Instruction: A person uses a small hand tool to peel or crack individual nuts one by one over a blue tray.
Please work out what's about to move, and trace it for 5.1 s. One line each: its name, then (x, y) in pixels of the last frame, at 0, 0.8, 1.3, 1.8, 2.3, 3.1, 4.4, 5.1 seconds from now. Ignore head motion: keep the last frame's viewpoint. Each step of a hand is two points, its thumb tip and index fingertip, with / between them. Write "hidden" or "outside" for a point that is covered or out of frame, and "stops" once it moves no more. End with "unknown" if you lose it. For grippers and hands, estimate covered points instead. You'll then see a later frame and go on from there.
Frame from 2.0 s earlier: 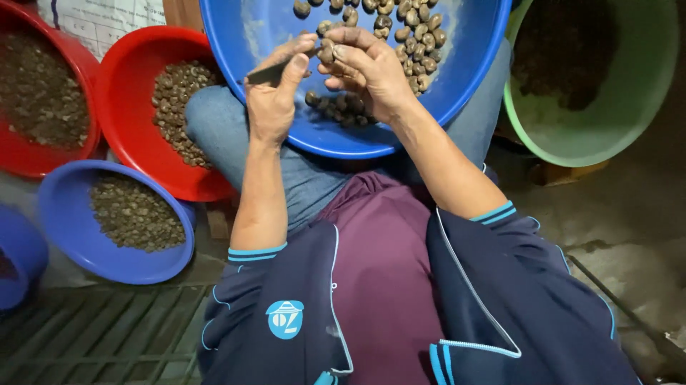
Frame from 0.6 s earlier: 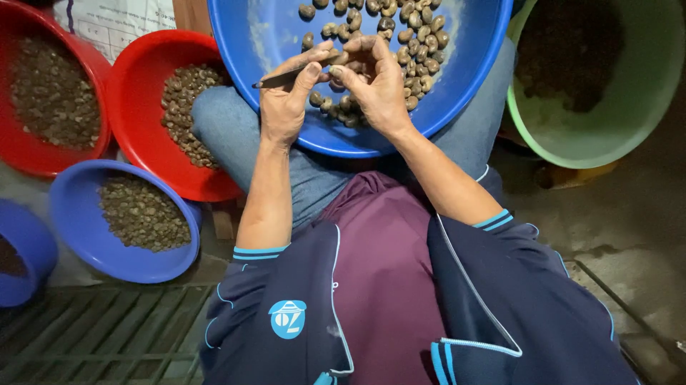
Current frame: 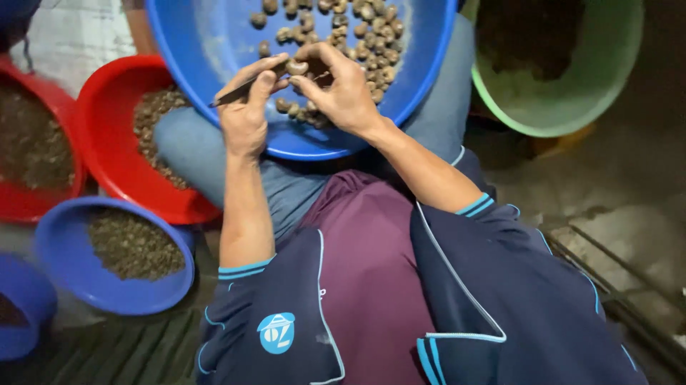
small dark metal knife: (250, 86) (235, 83) (229, 85) (228, 87) (226, 85) (235, 83) (243, 87) (250, 88)
brown cashew nut: hidden hidden hidden hidden hidden (276, 65) (282, 66) (293, 66)
left hand: (271, 76)/(274, 61) (254, 75)/(256, 56) (249, 75)/(251, 58) (248, 75)/(248, 58) (244, 73)/(240, 53) (252, 72)/(252, 54) (265, 76)/(268, 60) (272, 83)/(274, 66)
right hand: (298, 81)/(301, 58) (353, 48)/(351, 25) (293, 82)/(292, 79) (299, 73)/(300, 64) (275, 98)/(271, 91) (280, 72)/(275, 57) (286, 81)/(283, 49) (286, 80)/(300, 59)

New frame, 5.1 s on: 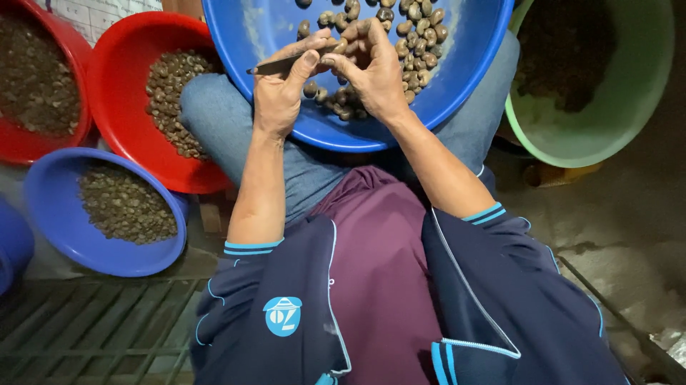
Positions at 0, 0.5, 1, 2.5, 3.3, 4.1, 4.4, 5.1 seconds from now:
small dark metal knife: (292, 60) (288, 61) (292, 65) (288, 61) (285, 55) (273, 60) (271, 59) (283, 63)
left hand: (315, 59)/(320, 42) (310, 56)/(318, 40) (321, 59)/(328, 46) (315, 55)/(321, 38) (307, 47)/(310, 31) (295, 53)/(297, 34) (291, 48)/(293, 29) (311, 56)/(315, 39)
right hand: (326, 60)/(344, 41) (326, 60)/(345, 42) (327, 64)/(342, 38) (337, 56)/(336, 30) (572, 41)/(609, 23) (330, 64)/(316, 58) (328, 61)/(324, 45) (342, 48)/(339, 19)

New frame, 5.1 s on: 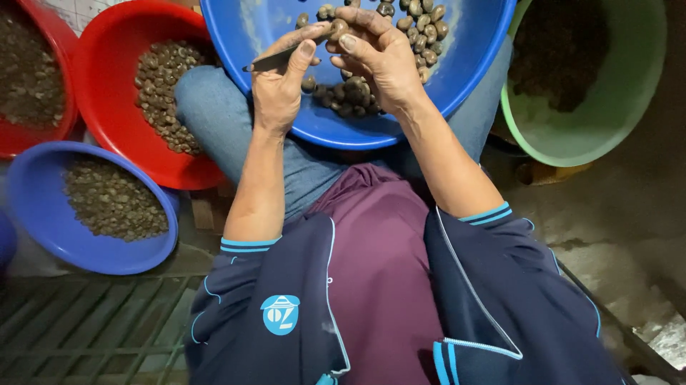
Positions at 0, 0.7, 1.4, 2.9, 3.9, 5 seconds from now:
small dark metal knife: (285, 56) (287, 58) (283, 56) (284, 57) (274, 53) (220, 64)
brown cashew nut: (338, 29) (335, 34) (330, 39) (333, 39) (581, 16) hidden
left hand: (314, 49)/(319, 31) (319, 52)/(326, 37) (313, 48)/(319, 31) (315, 50)/(320, 34) (296, 42)/(299, 23) (239, 43)/(240, 25)
right hand: (345, 42)/(342, 12) (336, 51)/(338, 23) (332, 56)/(337, 29) (335, 54)/(336, 39) (573, 26)/(593, 16) (288, 76)/(280, 58)

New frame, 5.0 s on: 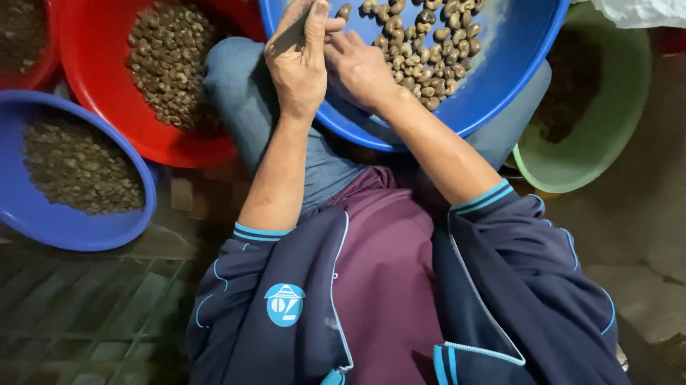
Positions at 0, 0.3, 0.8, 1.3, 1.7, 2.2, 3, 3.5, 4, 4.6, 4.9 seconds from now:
small dark metal knife: (295, 32) (312, 29) (329, 33) (347, 44) (349, 46) (352, 47) stops
brown cashew nut: hidden hidden hidden (397, 27) (396, 35) (401, 37) (399, 39) (400, 44) (401, 44) (397, 40) (398, 38)
left hand: (322, 15)/outside (340, 19)/outside (357, 25)/(355, 4) (380, 42)/(388, 27) (378, 44)/(386, 29) (382, 49)/(387, 31) (380, 46)/(389, 29) (385, 51)/(393, 39) (382, 50)/(389, 29) (383, 46)/(390, 29) (383, 43)/(390, 28)
right hand: (330, 62)/(326, 41) (387, 14)/outside (390, 28)/(392, 11) (389, 42)/(397, 16) (388, 50)/(401, 25) (391, 50)/(402, 30) (388, 54)/(400, 34) (391, 55)/(405, 40) (390, 54)/(403, 39) (390, 52)/(395, 34) (396, 52)/(399, 31)

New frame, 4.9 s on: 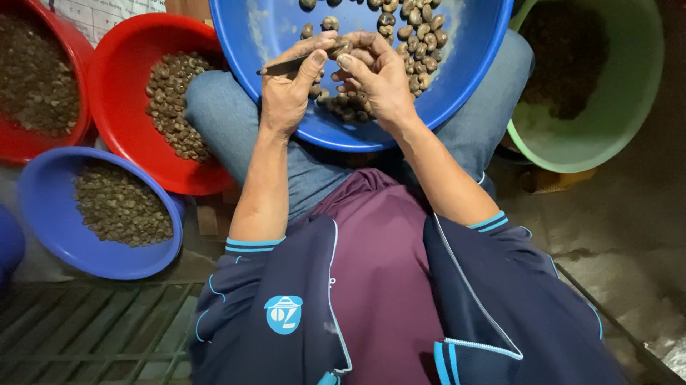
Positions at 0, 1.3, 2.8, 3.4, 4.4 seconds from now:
right hand: (344, 61)/(346, 41) (579, 48)/(610, 36) (340, 46)/(334, 29) (334, 60)/(334, 32) (333, 70)/(337, 44)

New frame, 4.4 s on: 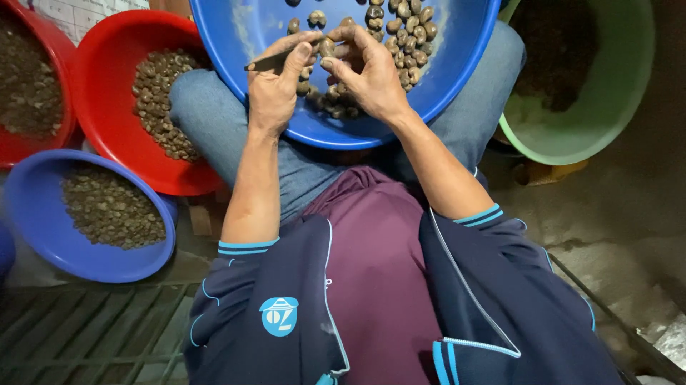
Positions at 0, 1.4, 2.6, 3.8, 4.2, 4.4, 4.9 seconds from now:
brown cashew nut: hidden hidden (321, 39) (331, 41) (390, 25) hidden hidden
left hand: (310, 51)/(314, 35) (294, 49)/(298, 36) (309, 51)/(314, 38) (305, 47)/(311, 32) (301, 41)/(307, 30) (304, 43)/(308, 32) (302, 42)/(303, 25)
right hand: (326, 65)/(329, 38) (344, 35)/(343, 13) (322, 58)/(324, 24) (325, 55)/(329, 33) (379, 37)/(391, 19) (518, 18)/(541, 6) (423, 29)/(428, 2)

